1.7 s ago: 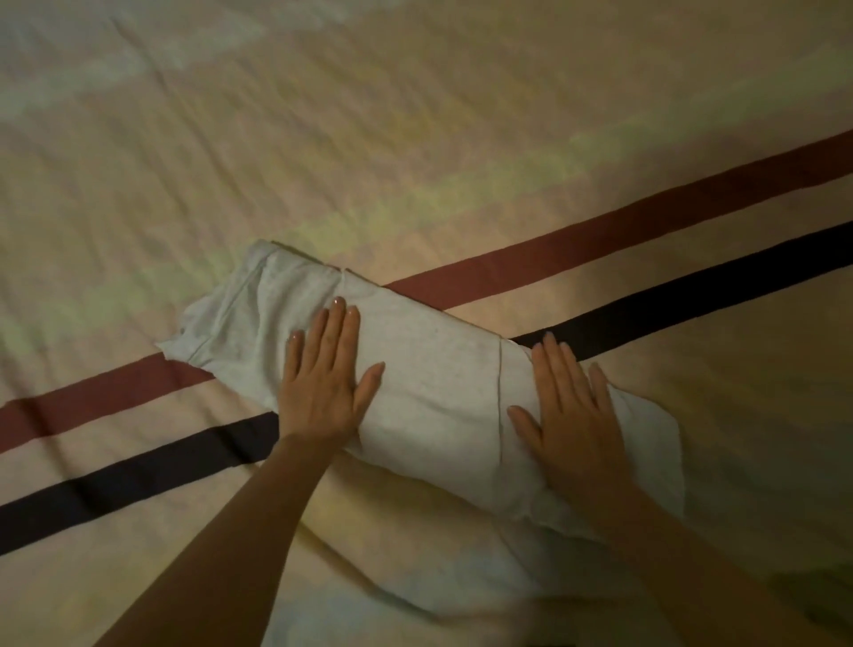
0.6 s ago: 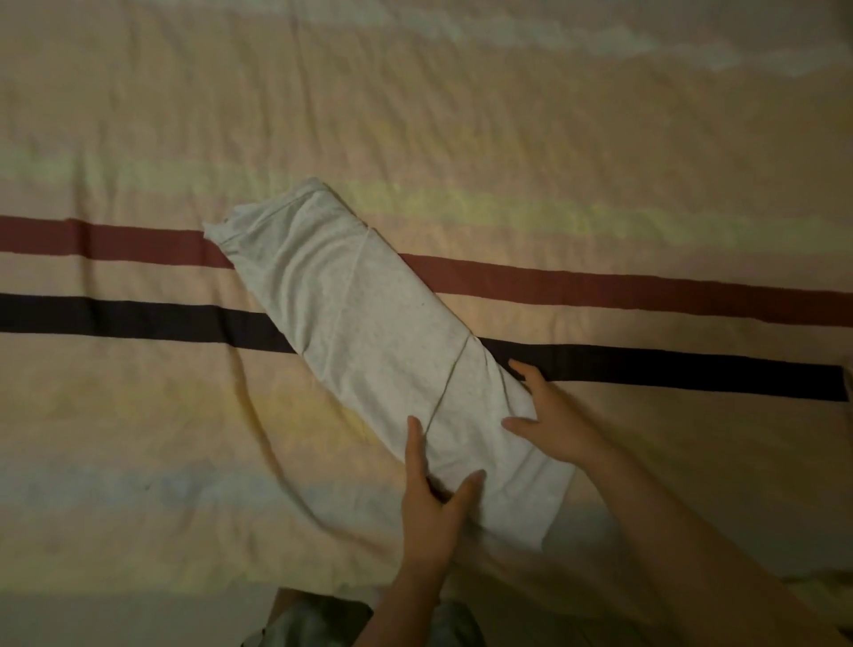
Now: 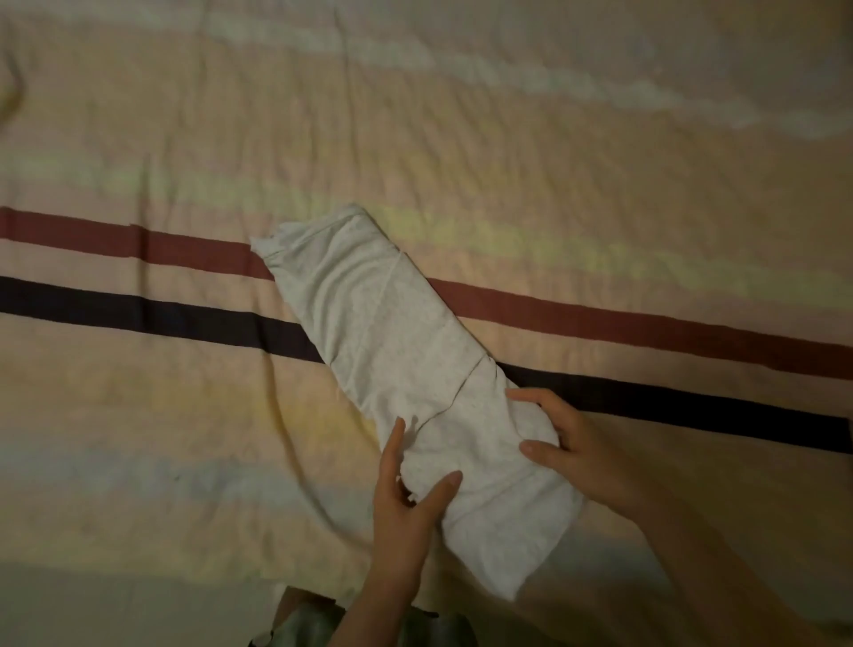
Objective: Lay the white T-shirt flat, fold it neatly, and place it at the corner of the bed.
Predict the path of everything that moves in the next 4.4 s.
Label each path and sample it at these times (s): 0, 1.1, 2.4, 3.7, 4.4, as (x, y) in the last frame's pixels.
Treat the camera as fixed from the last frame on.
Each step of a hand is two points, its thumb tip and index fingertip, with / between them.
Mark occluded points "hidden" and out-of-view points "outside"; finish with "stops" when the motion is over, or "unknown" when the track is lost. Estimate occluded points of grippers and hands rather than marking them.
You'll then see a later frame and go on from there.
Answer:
white T-shirt: (420, 387) (354, 301) (341, 291) (393, 270) hidden
left hand: (459, 469)/(410, 416) (308, 281)/(297, 260) (349, 249)/(360, 215) (368, 233)/(395, 187) unknown
right hand: (514, 439)/(504, 393) (360, 237)/(376, 250) (360, 283)/(400, 253) (443, 291)/(483, 235) unknown

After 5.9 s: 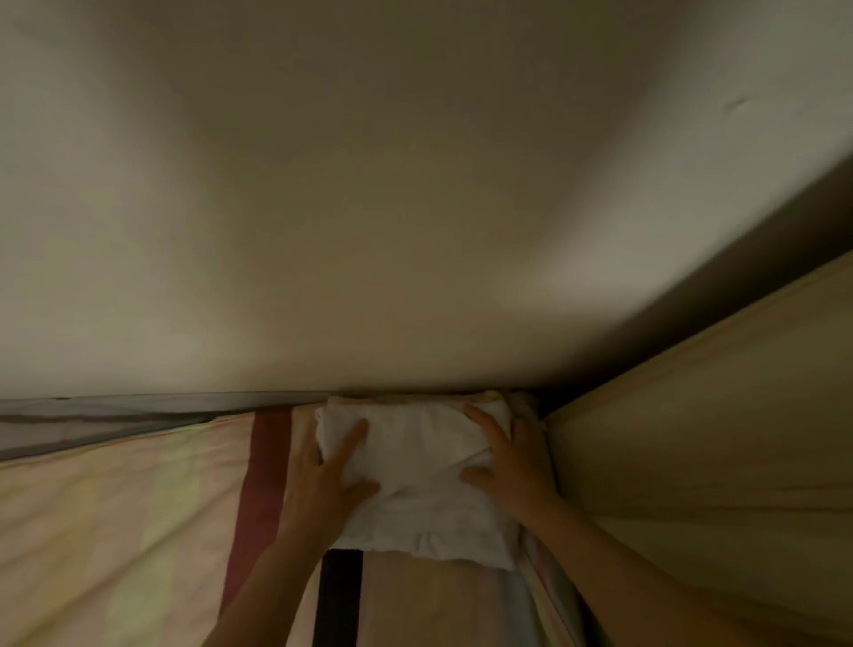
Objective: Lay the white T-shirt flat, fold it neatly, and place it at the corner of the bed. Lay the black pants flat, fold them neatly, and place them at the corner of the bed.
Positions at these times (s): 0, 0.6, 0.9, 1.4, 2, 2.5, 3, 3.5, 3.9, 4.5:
left hand: (383, 478)/(347, 413) (232, 508)/(191, 434) unknown
right hand: (456, 463)/(467, 400) (376, 451)/(389, 384) unknown

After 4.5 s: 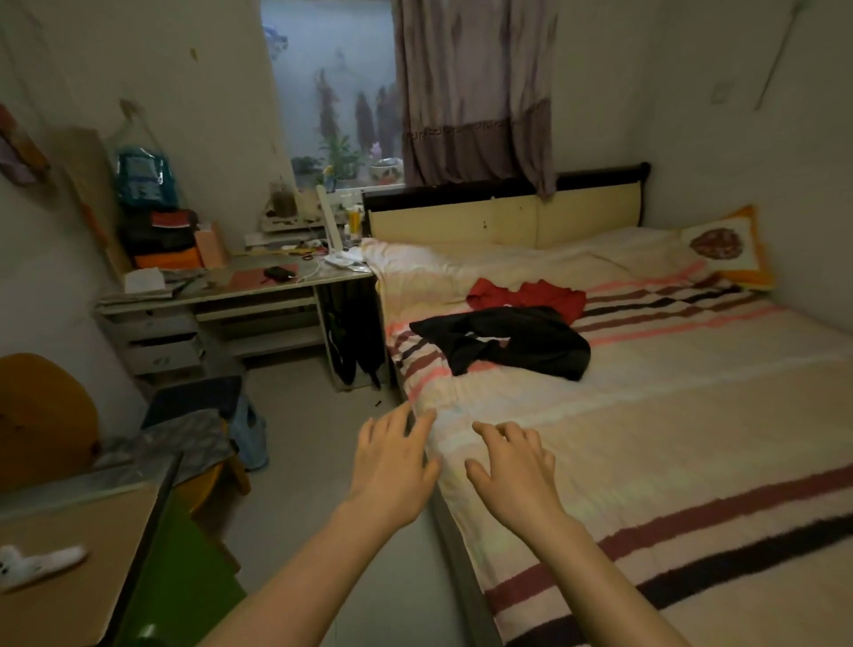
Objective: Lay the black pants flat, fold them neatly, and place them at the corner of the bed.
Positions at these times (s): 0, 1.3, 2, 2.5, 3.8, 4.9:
black pants: (513, 336) (513, 336) (513, 336) (513, 336) (510, 323) (530, 326)
left hand: (444, 443)/(435, 396) (430, 265)/(439, 257) (474, 290)/(486, 287) (506, 313)/(516, 312) (491, 330)/(502, 326) (519, 333)/(525, 332)
right hand: (468, 447)/(472, 410) (451, 285)/(466, 280) (480, 299)/(495, 299) (503, 318)/(518, 319) (494, 347)/(498, 346) (568, 382)/(572, 386)

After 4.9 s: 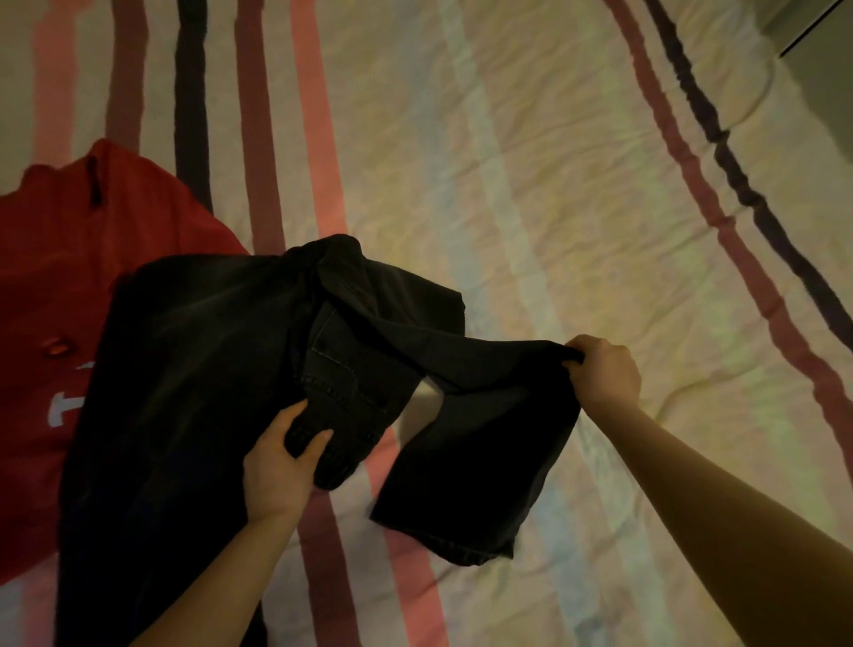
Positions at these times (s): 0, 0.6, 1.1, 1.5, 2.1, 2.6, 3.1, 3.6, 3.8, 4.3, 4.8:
black pants: (273, 374) (280, 375) (251, 581) hidden hidden hidden hidden hidden hidden hidden hidden
left hand: (328, 429)/(308, 400) (286, 378)/(277, 369) unknown
right hand: (572, 357)/(566, 348) (275, 533)/(314, 407) unknown

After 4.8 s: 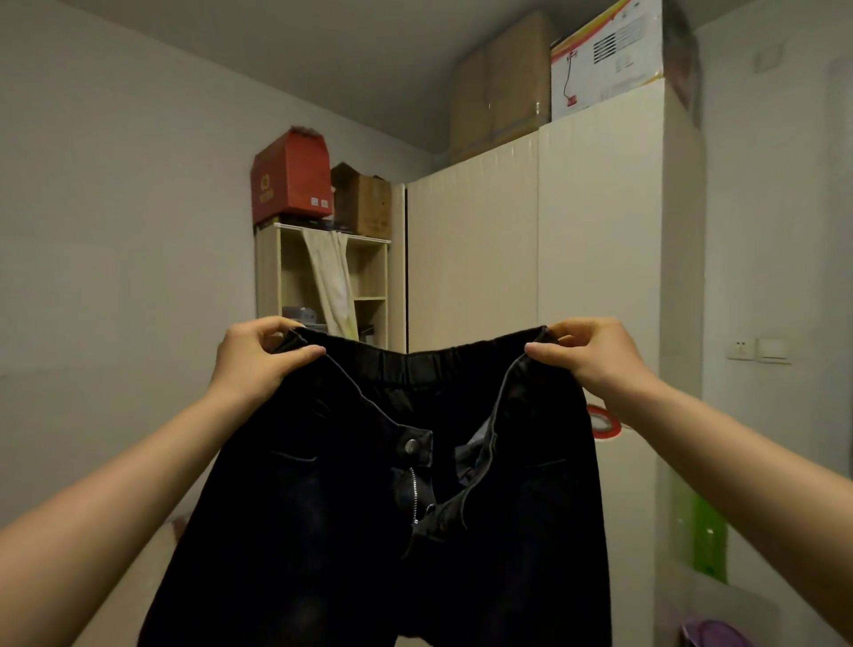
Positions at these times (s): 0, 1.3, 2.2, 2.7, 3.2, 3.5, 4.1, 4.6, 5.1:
black pants: (400, 560) (520, 402) (425, 389) (360, 391) (298, 400) (251, 408) (194, 453) (196, 483) (187, 505)
left hand: (325, 351)/(312, 334) (468, 327)/(464, 322) (394, 323)/(393, 320) (333, 330)/(330, 326) (274, 318)/(273, 315) (222, 295)/(218, 291) (139, 339)/(146, 332) (131, 405)/(130, 399) (126, 466)/(116, 469)
right hand: (520, 347)/(528, 345) (527, 324)/(528, 322) (427, 319)/(425, 316) (361, 324)/(364, 325) (308, 318)/(308, 321) (274, 306)/(270, 310) (216, 351)/(220, 355) (205, 404)/(209, 407) (193, 455)/(203, 455)

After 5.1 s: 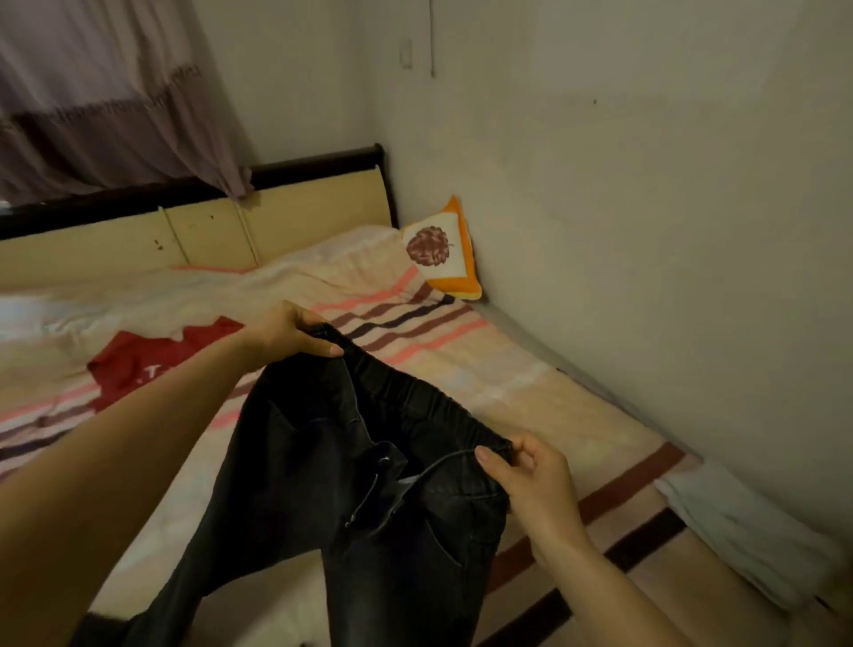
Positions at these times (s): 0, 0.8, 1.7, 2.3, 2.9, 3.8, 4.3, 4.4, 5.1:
black pants: (340, 527) (503, 519) (520, 556) (502, 554) (456, 575) (418, 606) outside outside outside
left hand: (338, 355)/(333, 349) (519, 426)/(518, 420) (542, 450)/(536, 439) (544, 490)/(541, 466) (415, 629)/(398, 592) outside outside outside outside
right hand: (475, 447)/(498, 470) (599, 500)/(605, 503) (628, 551)/(633, 556) (634, 550)/(645, 539) outside/(470, 617) outside outside outside outside

